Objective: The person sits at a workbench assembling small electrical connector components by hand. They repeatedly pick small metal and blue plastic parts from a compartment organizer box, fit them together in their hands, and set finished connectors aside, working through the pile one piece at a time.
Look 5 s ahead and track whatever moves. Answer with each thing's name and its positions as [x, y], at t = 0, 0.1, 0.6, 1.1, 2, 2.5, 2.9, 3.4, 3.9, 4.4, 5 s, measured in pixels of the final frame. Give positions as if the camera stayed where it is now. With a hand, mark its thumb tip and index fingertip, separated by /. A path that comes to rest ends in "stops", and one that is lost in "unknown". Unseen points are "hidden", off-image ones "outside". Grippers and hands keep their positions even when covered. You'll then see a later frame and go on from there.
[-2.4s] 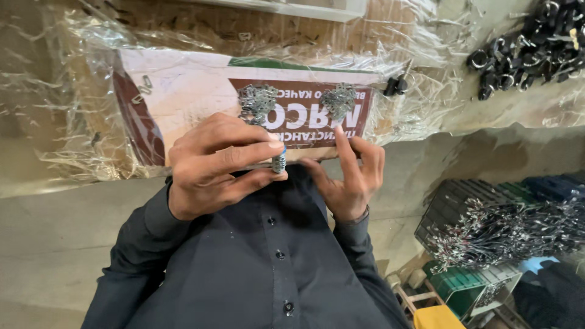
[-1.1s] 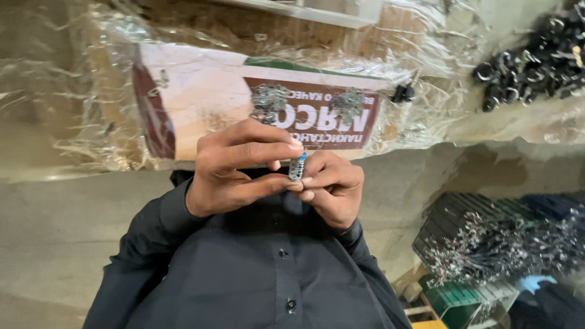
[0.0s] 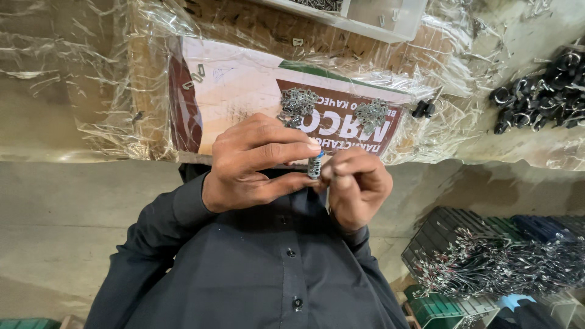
blue-capped metal lock cylinder: [314, 164] [313, 164] [315, 165] [327, 164] [323, 150] [313, 155] [301, 140] hidden hidden hidden hidden
black-headed keys on a ring: [424, 108] [424, 108] [424, 108] [424, 108] [402, 171] [339, 156] [325, 146] hidden hidden hidden hidden
black-headed keys on a ring: hidden hidden hidden hidden hidden hidden hidden hidden [523, 104] [511, 97] [363, 141]
left hand: [311, 181]/[312, 148] [310, 179]/[309, 146] [309, 178]/[311, 149] [313, 177]/[327, 154] [313, 154]/[325, 138] [304, 159]/[316, 144] [288, 145]/[280, 112] [232, 116]/[207, 85] [225, 117]/[203, 92] [235, 117]/[219, 98] [328, 157]/[338, 137]
right hand: [345, 172]/[341, 167] [347, 179]/[344, 172] [325, 166]/[331, 158] [322, 166]/[337, 154] [403, 172]/[408, 156] [336, 155]/[346, 142] [327, 142]/[335, 120] [419, 115]/[448, 62] [502, 102]/[536, 100] [503, 101]/[513, 96] [365, 144]/[387, 144]

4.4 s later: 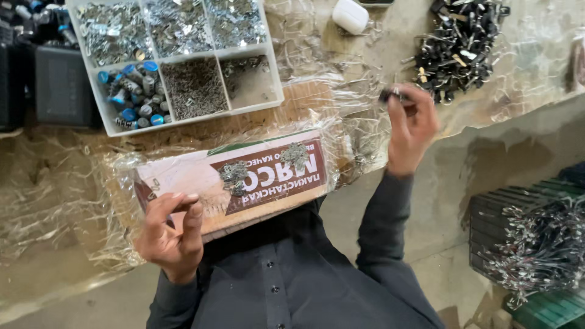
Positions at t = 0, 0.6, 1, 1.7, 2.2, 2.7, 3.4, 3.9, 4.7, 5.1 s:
black-headed keys on a ring: [391, 95] [296, 176] [282, 181] [322, 112] [330, 115] [322, 106] stops
blue-capped metal lock cylinder: hidden hidden hidden hidden hidden [293, 187] [262, 160] [232, 130] [180, 76] [188, 82]
left hand: [196, 202]/[178, 194] [272, 200]/[266, 183] [264, 193]/[261, 182] [148, 124]/[144, 112] [130, 153]/[135, 131] [273, 209]/[283, 200] [258, 173]/[252, 143] [187, 90]/[161, 52] [189, 95]/[164, 64] [189, 99]/[174, 66]
right hand: [393, 99]/[398, 92] [306, 177]/[321, 170] [293, 187]/[307, 169] [328, 114]/[329, 105] [334, 121]/[334, 109] [303, 201]/[300, 175] [276, 151]/[265, 126] [205, 80]/[201, 66] [206, 78]/[203, 71] [209, 84]/[205, 75]

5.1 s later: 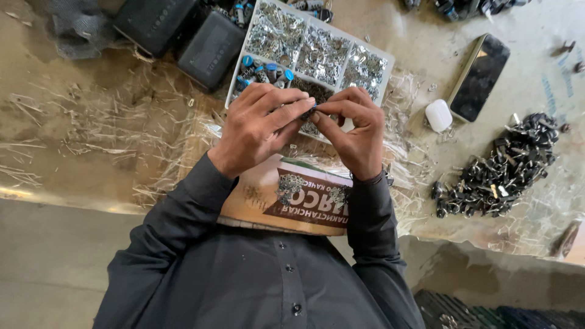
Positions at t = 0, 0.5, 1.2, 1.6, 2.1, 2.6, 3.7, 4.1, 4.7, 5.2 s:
left hand: [297, 122]/[311, 100] [297, 123]/[308, 104] [298, 124]/[306, 105] [302, 124]/[305, 103] [303, 120]/[302, 97] [299, 117]/[299, 95] [301, 117]/[302, 92] [301, 119]/[301, 94] [301, 120]/[302, 96] [302, 115]/[307, 88]
right hand: [315, 116]/[318, 109] [312, 119]/[317, 112] [312, 120]/[316, 115] [322, 113]/[329, 101] [318, 101]/[321, 95] [317, 111]/[314, 110] [318, 105]/[321, 108] [316, 107]/[316, 110] [314, 113]/[316, 114] [315, 104]/[318, 100]

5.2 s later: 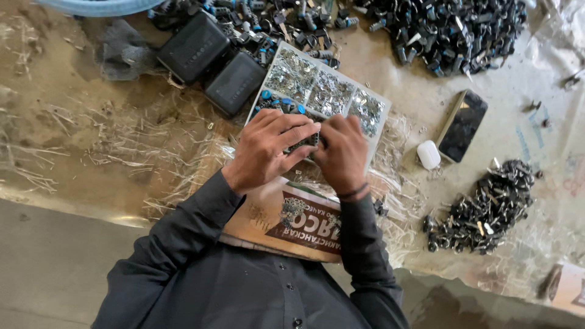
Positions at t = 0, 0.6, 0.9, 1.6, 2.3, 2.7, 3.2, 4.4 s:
left hand: [311, 147]/[317, 124] [308, 147]/[316, 125] [309, 148]/[317, 125] [309, 148]/[318, 128] [308, 151]/[317, 129] [304, 151]/[316, 133] [307, 152]/[315, 133] [309, 155]/[312, 135]
right hand: [319, 139]/[322, 135] [321, 140]/[322, 138] [320, 141]/[320, 138] [321, 140]/[320, 139] [320, 142]/[319, 142] [313, 148]/[314, 143] [320, 144]/[317, 144] [327, 138]/[326, 150]

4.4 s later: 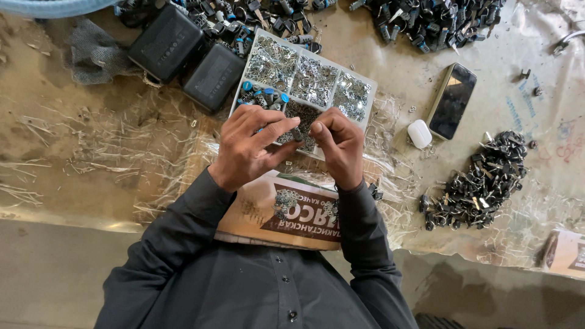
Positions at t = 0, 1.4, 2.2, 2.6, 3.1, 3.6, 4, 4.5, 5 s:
blue-capped metal lock cylinder: [297, 133] [300, 132] [295, 130] [296, 129] [297, 129] [298, 132] [298, 133] [295, 135] [283, 145]
left hand: [295, 141]/[296, 120] [300, 144]/[296, 117] [295, 138]/[294, 114] [293, 137]/[295, 116] [297, 138]/[294, 116] [293, 139]/[294, 117] [296, 141]/[294, 118] [293, 143]/[294, 120] [284, 145]/[286, 138]
right hand: [313, 123]/[314, 135] [307, 123]/[307, 114] [313, 130]/[314, 127] [312, 131]/[313, 127] [309, 126]/[308, 124] [310, 126]/[308, 133] [308, 126]/[309, 135] [299, 135]/[303, 127] [286, 149]/[291, 143]

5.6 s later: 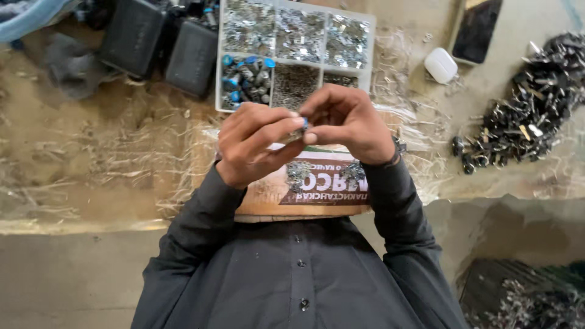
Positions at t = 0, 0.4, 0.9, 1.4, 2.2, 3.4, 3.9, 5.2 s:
blue-capped metal lock cylinder: [299, 128] [304, 130] [302, 124] [300, 119] [294, 127] [204, 197] [264, 214] [316, 225]
left hand: [305, 135]/[297, 120] [307, 139]/[298, 122] [307, 134]/[295, 120] [300, 127]/[295, 114] [302, 140]/[285, 119] [216, 207]/[186, 192] [269, 223]/[255, 204] [309, 233]/[313, 211]
right hand: [308, 136]/[306, 112] [314, 136]/[313, 116] [308, 130]/[307, 114] [302, 129]/[307, 111] [326, 91]/[331, 84] [306, 212]/[315, 209] [307, 224]/[311, 210] [320, 222]/[329, 219]

